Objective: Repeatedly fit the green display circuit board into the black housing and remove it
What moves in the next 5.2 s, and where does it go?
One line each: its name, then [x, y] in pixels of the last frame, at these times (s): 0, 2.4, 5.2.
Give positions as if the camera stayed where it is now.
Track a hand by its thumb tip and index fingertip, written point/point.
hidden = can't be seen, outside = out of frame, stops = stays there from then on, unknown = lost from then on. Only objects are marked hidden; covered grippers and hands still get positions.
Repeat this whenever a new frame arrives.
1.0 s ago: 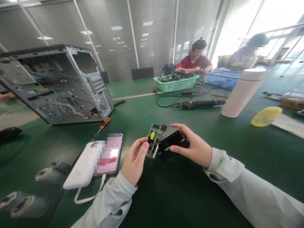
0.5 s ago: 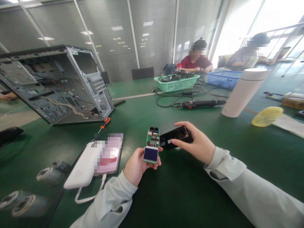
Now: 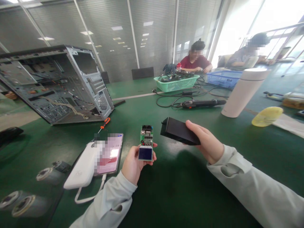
green display circuit board: [146, 143] [151, 140] [233, 136]
black plastic housing: [180, 131] hidden [234, 140]
left hand: [142, 145]/[155, 146] [155, 147]/[147, 141] [147, 151]/[150, 141]
right hand: [182, 121]/[182, 132] [242, 145]/[233, 127] [239, 146]/[237, 129]

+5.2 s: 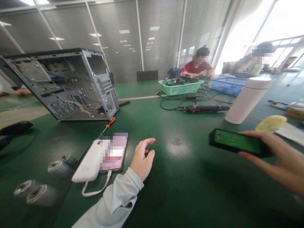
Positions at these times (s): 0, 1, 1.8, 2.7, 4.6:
green display circuit board: [237, 141] hidden hidden [167, 143] hidden
black plastic housing: [237, 145] [172, 149] [167, 144] [169, 144] [177, 149]
left hand: [151, 151]/[155, 141] [156, 144]/[159, 148] [151, 141]/[157, 148] [161, 154]/[157, 143] unknown

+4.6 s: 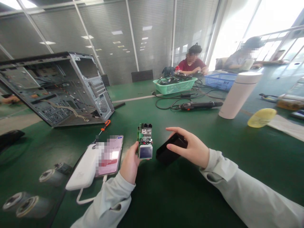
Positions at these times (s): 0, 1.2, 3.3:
green display circuit board: hidden [142, 142] [158, 146]
right hand: [167, 146]/[166, 131] [169, 141]/[161, 151] [243, 153]/[235, 127]

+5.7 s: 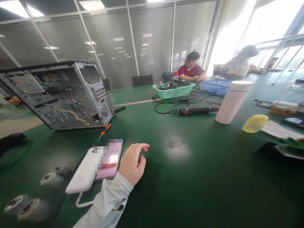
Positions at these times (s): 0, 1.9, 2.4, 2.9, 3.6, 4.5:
green display circuit board: hidden hidden hidden [223, 147] [162, 151] [155, 160]
black plastic housing: [277, 153] hidden hidden [226, 150] [162, 154] [166, 161]
left hand: [140, 157]/[148, 148] [142, 159]/[152, 153] [144, 159]/[152, 153] [153, 166]/[158, 155] [156, 161]/[151, 149] [152, 152]/[153, 156]

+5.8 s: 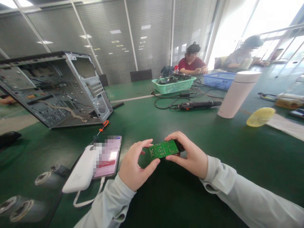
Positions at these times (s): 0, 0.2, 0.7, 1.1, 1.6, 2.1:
green display circuit board: [163, 149] [161, 153] [147, 142] [148, 143] [142, 140] [138, 139]
black plastic housing: [172, 149] [168, 153] [172, 145] [178, 141] [169, 148] [168, 142]
left hand: [156, 158]/[153, 143] [160, 161]/[157, 146] [144, 145]/[157, 146] [144, 147]/[157, 145] [138, 146]/[151, 143] [135, 143]/[147, 141]
right hand: [167, 155]/[166, 142] [166, 158]/[165, 141] [168, 152]/[170, 138] [178, 129]/[179, 135] [171, 143]/[161, 153] [172, 145]/[169, 134]

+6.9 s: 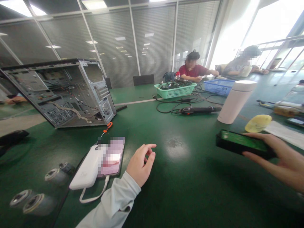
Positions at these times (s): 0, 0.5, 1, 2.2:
green display circuit board: [244, 141] [159, 149] [163, 149] [164, 153]
black plastic housing: [244, 145] [161, 152] [165, 151] [168, 164]
left hand: [153, 152]/[157, 148] [151, 151]/[150, 144] [157, 151]/[152, 148] [159, 154]/[157, 151]
right hand: [248, 153]/[244, 136] [166, 156]/[160, 141] [166, 155]/[165, 141] [166, 151]/[163, 152]

